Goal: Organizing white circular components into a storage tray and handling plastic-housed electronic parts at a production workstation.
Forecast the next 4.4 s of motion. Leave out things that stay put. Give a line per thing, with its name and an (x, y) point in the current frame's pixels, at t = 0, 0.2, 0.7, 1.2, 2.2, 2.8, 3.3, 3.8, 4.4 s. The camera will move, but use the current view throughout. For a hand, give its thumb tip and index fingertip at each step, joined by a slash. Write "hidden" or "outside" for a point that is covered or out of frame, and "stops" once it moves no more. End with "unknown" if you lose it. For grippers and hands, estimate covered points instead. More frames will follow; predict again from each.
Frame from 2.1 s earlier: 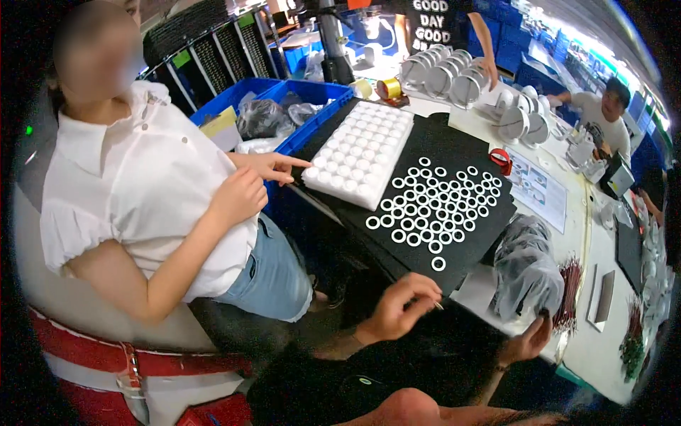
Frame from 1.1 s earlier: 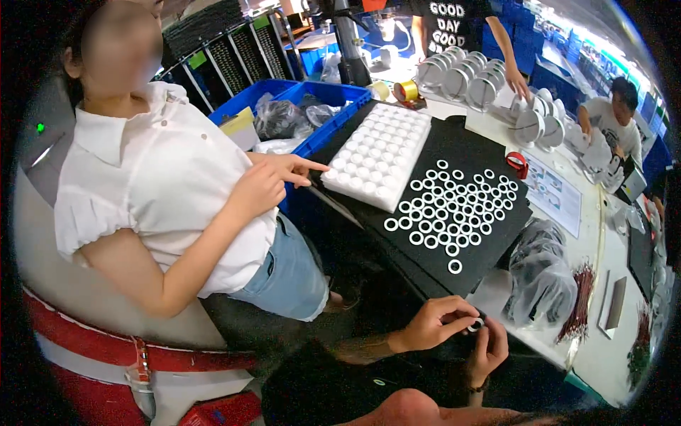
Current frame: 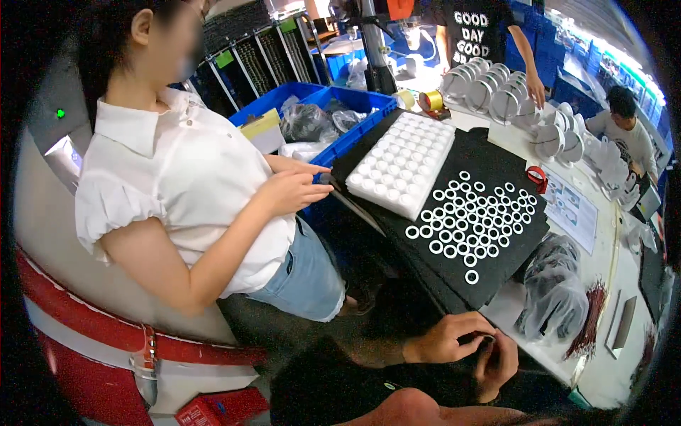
white plastic ring: (491, 337) (490, 337) (489, 340) (487, 342) (418, 242) (424, 228) stops
left hand: (488, 336)/(500, 328) (488, 341)/(501, 333) (488, 340)/(500, 334) (486, 346)/(498, 336) (423, 249)/(425, 244) (438, 270)/(440, 240) (457, 278)/(461, 236) (477, 265)/(482, 221) (478, 255)/(478, 212)
right hand: (498, 342)/(503, 331) (495, 345)/(500, 333) (495, 348)/(502, 334) (495, 343)/(500, 337) (568, 319)/(569, 316) (561, 319)/(564, 316) (563, 321)/(566, 317) (557, 321)/(560, 318) (556, 326)/(563, 323)

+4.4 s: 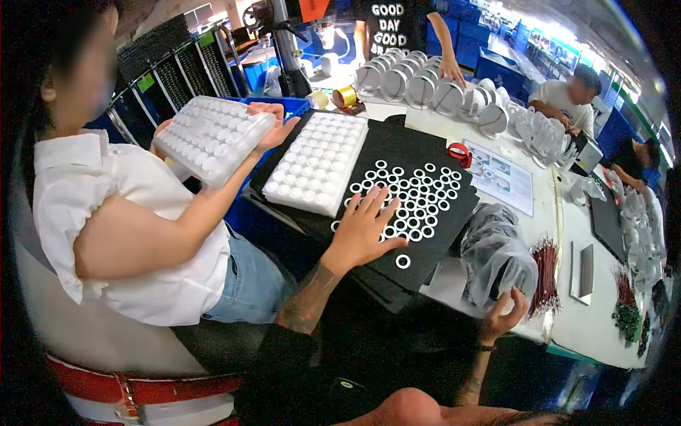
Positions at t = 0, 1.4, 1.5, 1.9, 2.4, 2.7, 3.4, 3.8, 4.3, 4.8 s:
white plastic ring: hidden (416, 206) (411, 206) (405, 213) (416, 190) hidden hidden hidden hidden hidden
left hand: (410, 241)/(402, 198) (406, 302)/(406, 271) (407, 303)/(406, 271) (411, 305)/(406, 269) (411, 304)/(407, 267) (414, 307)/(409, 267) (429, 312)/(422, 270) (427, 307)/(420, 267) (414, 300)/(408, 260) (413, 290)/(407, 252)
right hand: (512, 293)/(519, 288) (412, 207)/(414, 200) (409, 205)/(409, 199) (403, 211)/(403, 208) (422, 194)/(421, 192) (462, 291)/(462, 295) (458, 284)/(460, 268) (446, 241)/(450, 232) (451, 204)/(463, 191) (451, 155)/(465, 157)

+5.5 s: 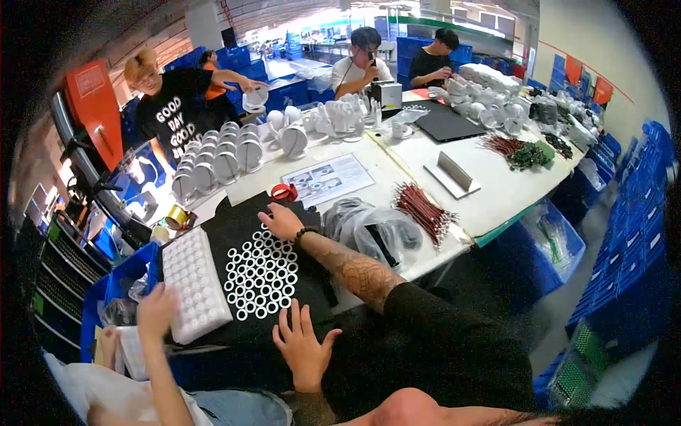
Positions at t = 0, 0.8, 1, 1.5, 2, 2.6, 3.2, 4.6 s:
left hand: (346, 324)/(312, 303) (359, 336)/(322, 314) (355, 341)/(319, 320) (264, 368)/(254, 360) (211, 364)/(211, 347) (207, 347)/(212, 336) (224, 360)/(210, 346) (186, 337)/(177, 338)
right hand: (267, 210)/(277, 206) (443, 249)/(439, 244) (423, 267)/(412, 258) (404, 258)/(400, 253) (410, 260)/(408, 252) (405, 261)/(406, 251) (403, 264)/(402, 254) (302, 305)/(291, 302)

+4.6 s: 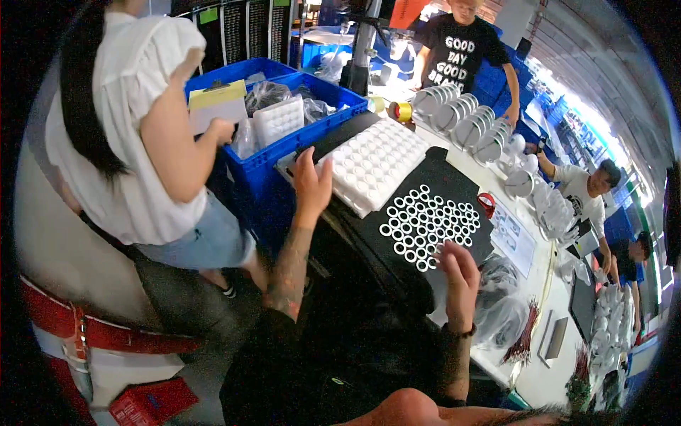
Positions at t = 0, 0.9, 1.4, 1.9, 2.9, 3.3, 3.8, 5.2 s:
white component tray: (375, 163) (370, 171) (355, 173) (361, 173) (333, 188) (333, 188) (350, 185) (379, 152)
left hand: (341, 160)/(331, 152) (332, 140)/(344, 162) (313, 157)/(321, 157) (336, 171)/(324, 164) (305, 210)/(311, 199) (332, 216)/(347, 202) (316, 208)/(334, 205) (327, 136)/(323, 137)
right hand: (460, 251)/(453, 241) (399, 183)/(406, 189) (377, 203)/(373, 197) (383, 185)/(378, 181) (392, 188)/(381, 193) (414, 199)/(405, 192) (391, 193)/(385, 196) (433, 296)/(457, 283)

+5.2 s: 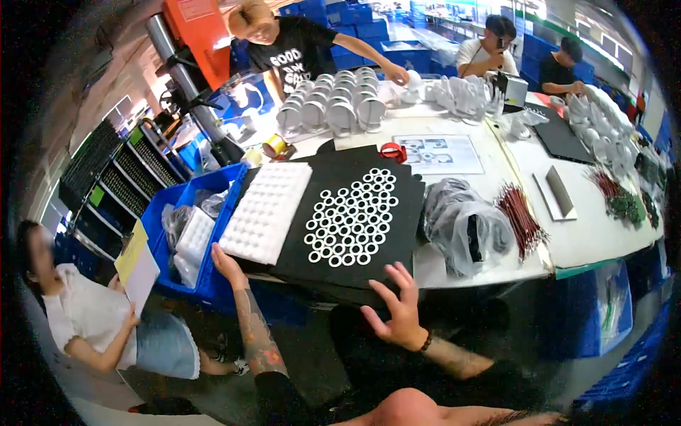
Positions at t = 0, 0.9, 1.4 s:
left hand: (219, 240)/(221, 239) (208, 264)/(223, 254) (210, 254)/(229, 253)
right hand: (373, 304)/(380, 281) (403, 249)/(418, 238) (412, 239)/(421, 225)

